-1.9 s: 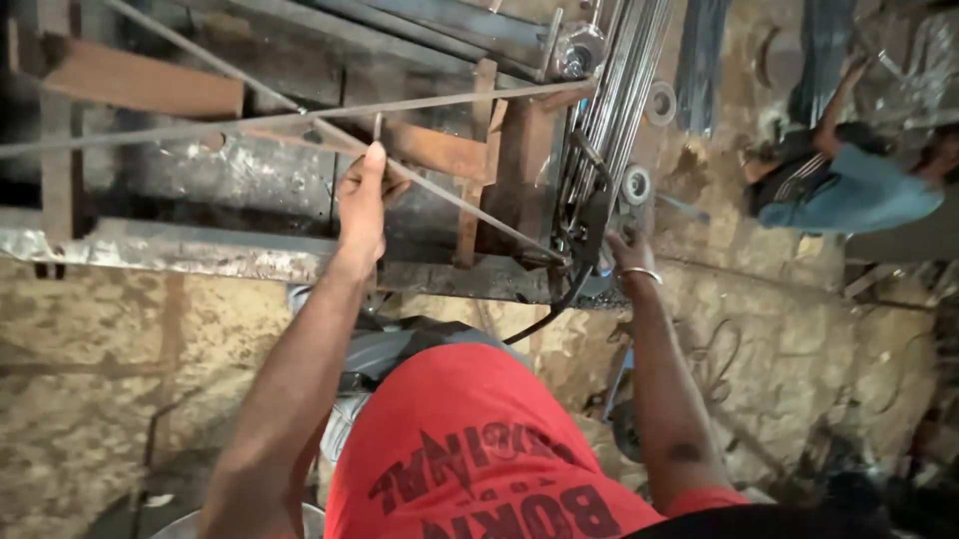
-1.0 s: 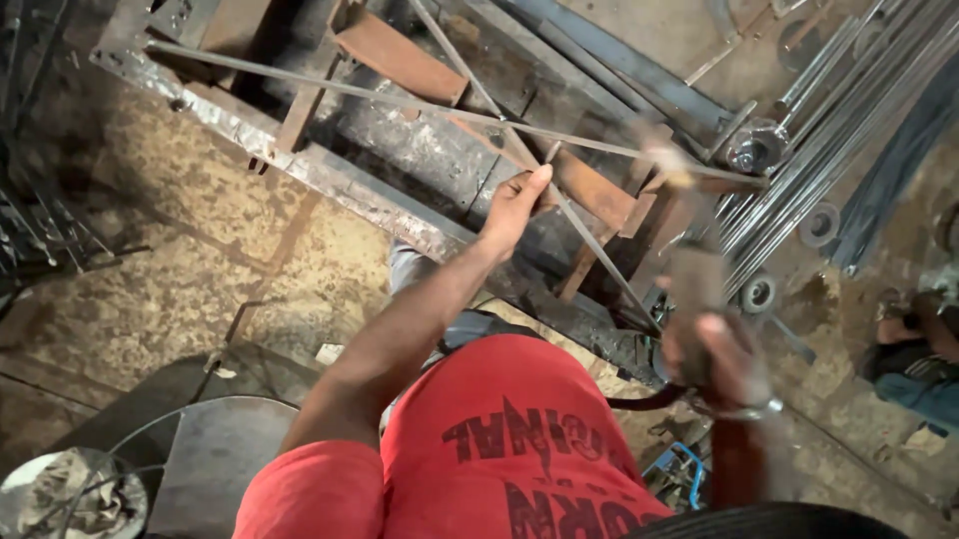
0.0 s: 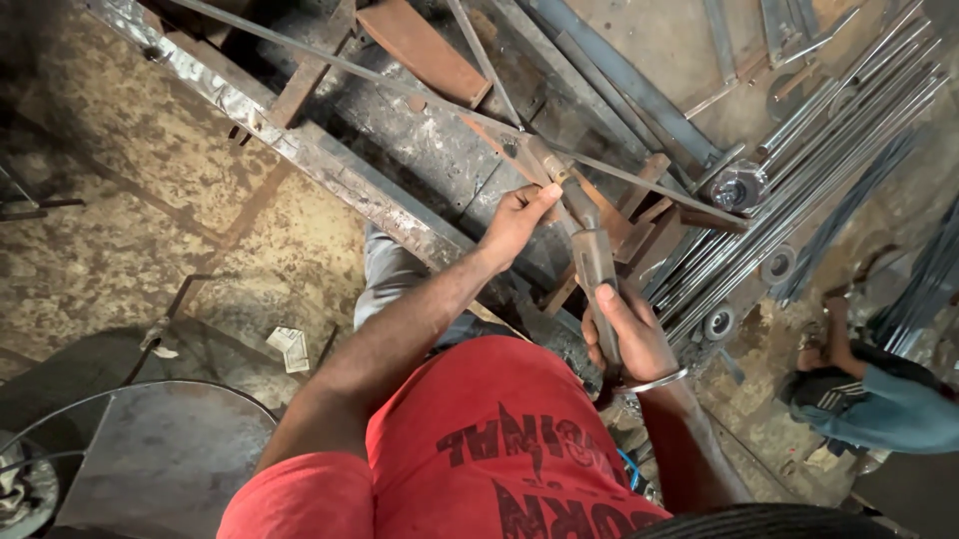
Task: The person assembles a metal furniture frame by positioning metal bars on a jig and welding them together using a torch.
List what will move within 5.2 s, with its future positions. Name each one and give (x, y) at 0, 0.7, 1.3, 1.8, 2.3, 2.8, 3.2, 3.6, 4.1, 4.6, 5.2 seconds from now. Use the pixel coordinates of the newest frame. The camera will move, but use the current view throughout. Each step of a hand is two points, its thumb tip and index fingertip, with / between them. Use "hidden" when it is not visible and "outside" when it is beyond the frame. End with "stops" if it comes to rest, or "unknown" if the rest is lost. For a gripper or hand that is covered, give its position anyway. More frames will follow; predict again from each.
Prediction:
welding torch: (592, 252) (588, 251) (600, 244) (638, 290) (705, 374) (626, 389) (454, 270) (424, 222) (430, 213) (435, 207) (435, 204)
left hand: (554, 191)/(552, 215) (553, 193)/(552, 205) (556, 191)/(559, 209) (552, 187)/(552, 210) (541, 179)/(541, 199) (509, 240)/(492, 226) (438, 181)/(434, 117) (430, 215)/(433, 119) (432, 215)/(426, 128) (431, 212)/(438, 126) (440, 212)/(441, 117)
right hand: (608, 286)/(581, 282) (606, 284)/(578, 279) (618, 284)/(592, 285) (647, 331)/(623, 328) (705, 418)/(682, 393) (614, 402)/(577, 380) (432, 285)/(423, 264) (406, 233)/(387, 224) (417, 223)/(395, 211) (421, 217)/(404, 201) (421, 216)/(401, 201)

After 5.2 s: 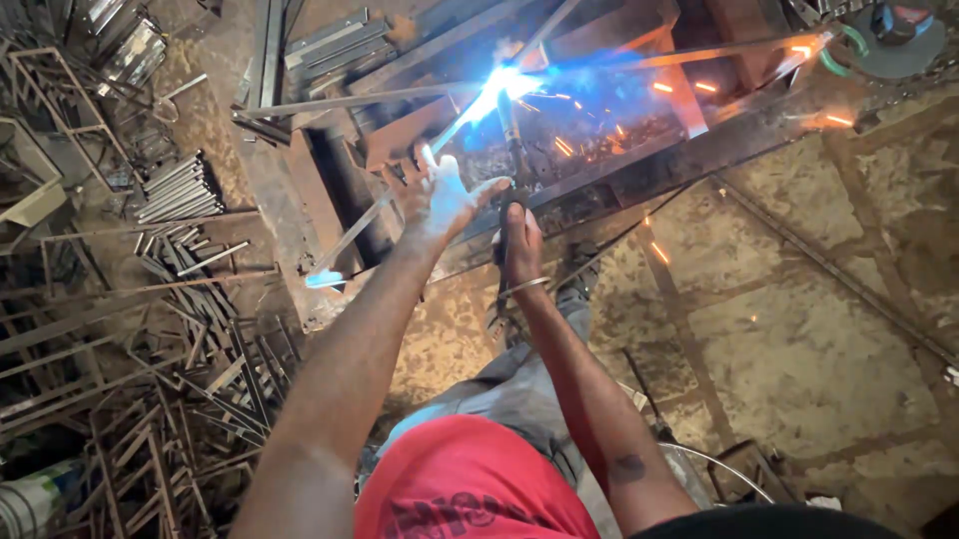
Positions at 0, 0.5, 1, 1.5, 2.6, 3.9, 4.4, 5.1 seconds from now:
welding torch: (517, 190) (518, 192) (537, 189) (604, 229) outside outside stops
left hand: (511, 184)/(449, 148) (509, 186)/(446, 165) (509, 192)/(451, 163) (501, 196)/(453, 162) (409, 88)/(384, 78) (412, 94)/(391, 85) (413, 96)/(393, 91) (411, 93)/(388, 78)
right hand: (518, 206)/(503, 217) (521, 208)/(503, 208) (561, 198)/(525, 233) (613, 248)/(590, 240) outside outside outside outside

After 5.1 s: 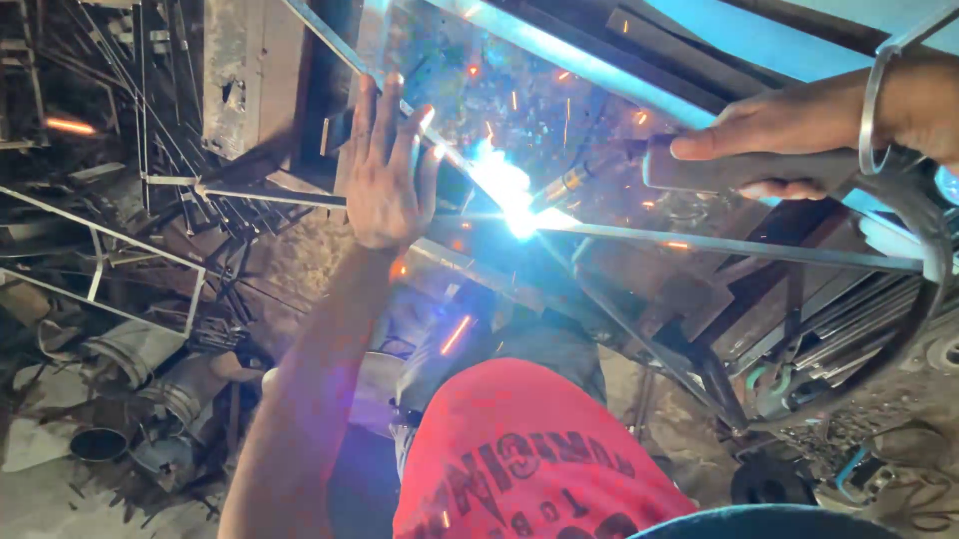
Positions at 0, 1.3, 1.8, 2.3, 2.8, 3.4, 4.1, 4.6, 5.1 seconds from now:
welding torch: (674, 162) (920, 356) outside (928, 455) (833, 312) (851, 364) (843, 368) stops
left hand: (433, 147)/(423, 105) (437, 150)/(426, 110) (443, 149)/(429, 107) (456, 208)/(434, 136) (451, 184)/(427, 115) (451, 184)/(426, 125) (404, 231)/(409, 183) outside outside
right hand: (673, 162)/(749, 185) (927, 413)/(904, 408) outside (906, 485)/(887, 469) (869, 330)/(875, 332) (828, 398)/(847, 390) (550, 278)/(606, 273) (581, 273)/(637, 265) (564, 258)/(639, 249)

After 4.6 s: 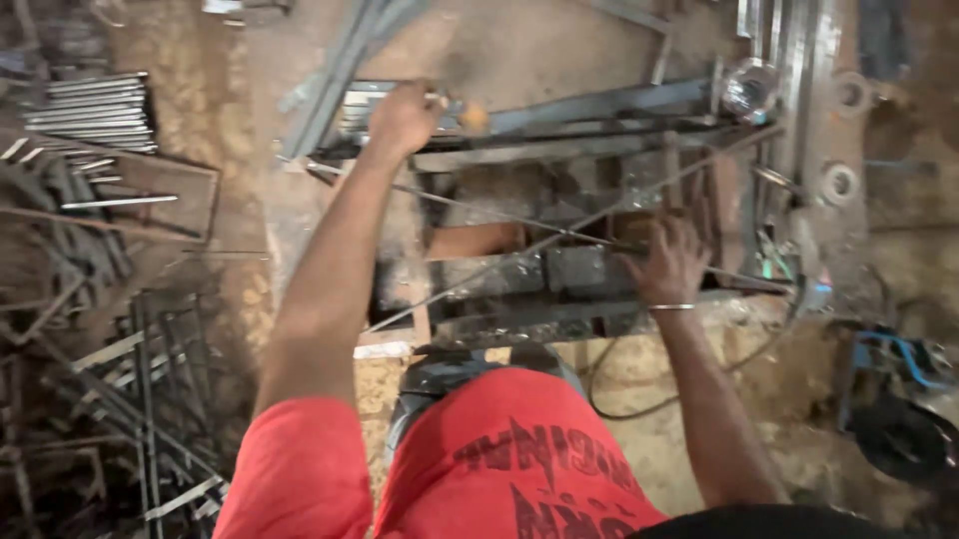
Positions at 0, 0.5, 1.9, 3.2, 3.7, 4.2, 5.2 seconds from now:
welding torch: (809, 225) (809, 225) (809, 225) (875, 236) outside (892, 261) (625, 325)
short flat metal strip: hidden hidden (485, 98) (519, 255) (511, 211) (523, 294) (530, 291)
left hand: (444, 101)/(432, 86) (419, 122)/(422, 114) (464, 120)/(458, 107) (511, 273)/(475, 267) (502, 221)/(473, 224) (514, 309)/(502, 290) (647, 351)/(631, 331)
right hand: (619, 257)/(647, 222) (603, 250)/(641, 208) (603, 258)/(638, 217) (864, 275)/(857, 276) outside/(907, 279) (905, 311)/(847, 283) (711, 389)/(705, 352)

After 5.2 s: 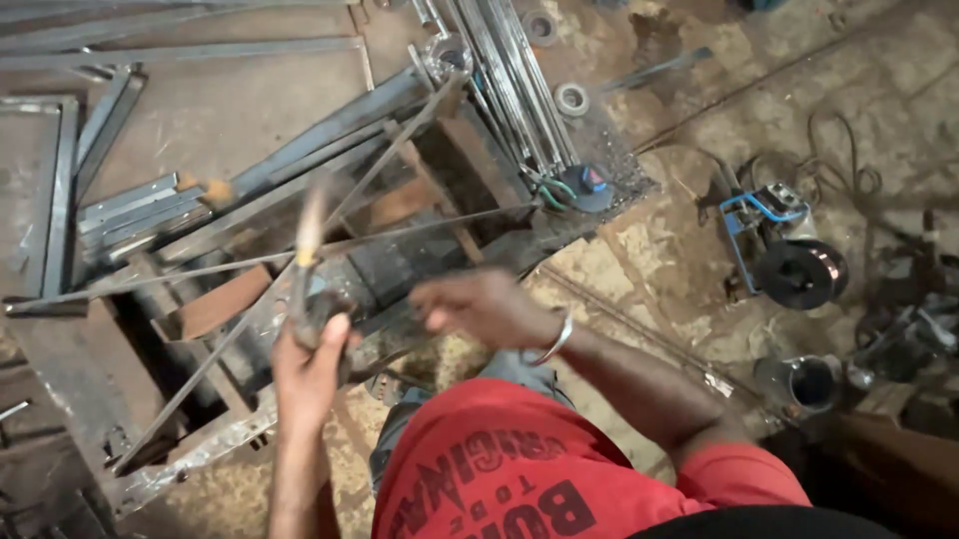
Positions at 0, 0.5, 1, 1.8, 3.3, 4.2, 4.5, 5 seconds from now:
welding torch: (307, 307) (422, 293) (469, 292) (535, 237) (554, 233) (546, 241) (539, 246) (551, 251)
green-handled pliers: (550, 187) (550, 187) (587, 184) (699, 174) (723, 180) (679, 169) (703, 203) (734, 201)
left hand: (343, 320)/(340, 308) (414, 298)/(420, 298) (425, 293)/(454, 286) (502, 226)/(517, 247) (519, 218)/(532, 237) (518, 224)/(529, 239) (511, 234)/(519, 249) (521, 238)/(524, 251)
right hand: (435, 323)/(419, 294) (549, 206)/(561, 183) (556, 188)/(564, 187) (729, 172)/(726, 158) (745, 171)/(747, 166) (676, 198)/(660, 195) (722, 196)/(722, 189) (761, 179)/(773, 178)

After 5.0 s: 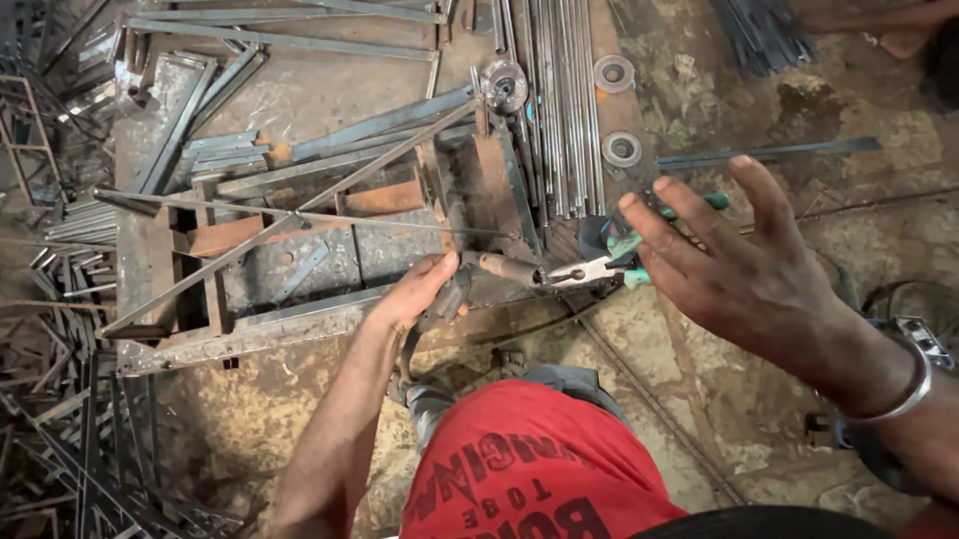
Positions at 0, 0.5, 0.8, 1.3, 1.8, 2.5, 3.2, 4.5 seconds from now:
welding torch: (463, 273) (462, 274) (468, 283) (442, 273) (442, 273) (457, 266) (476, 285) (442, 275)
green-handled pliers: (607, 266) (605, 266) (604, 285) (576, 271) (583, 271) (603, 249) (617, 296) (575, 272)
left hand: (452, 254)/(468, 271) (456, 254)/(469, 269) (467, 262)/(466, 267) (428, 254)/(453, 271) (428, 255)/(454, 274) (449, 249)/(460, 264) (479, 274)/(478, 291) (427, 257)/(449, 278)
right hand: (657, 253)/(675, 257) (665, 243)/(683, 257) (672, 283)/(653, 270) (601, 300)/(598, 276) (629, 271)/(632, 259) (659, 236)/(688, 242) (663, 292)/(671, 283) (623, 276)/(619, 259)

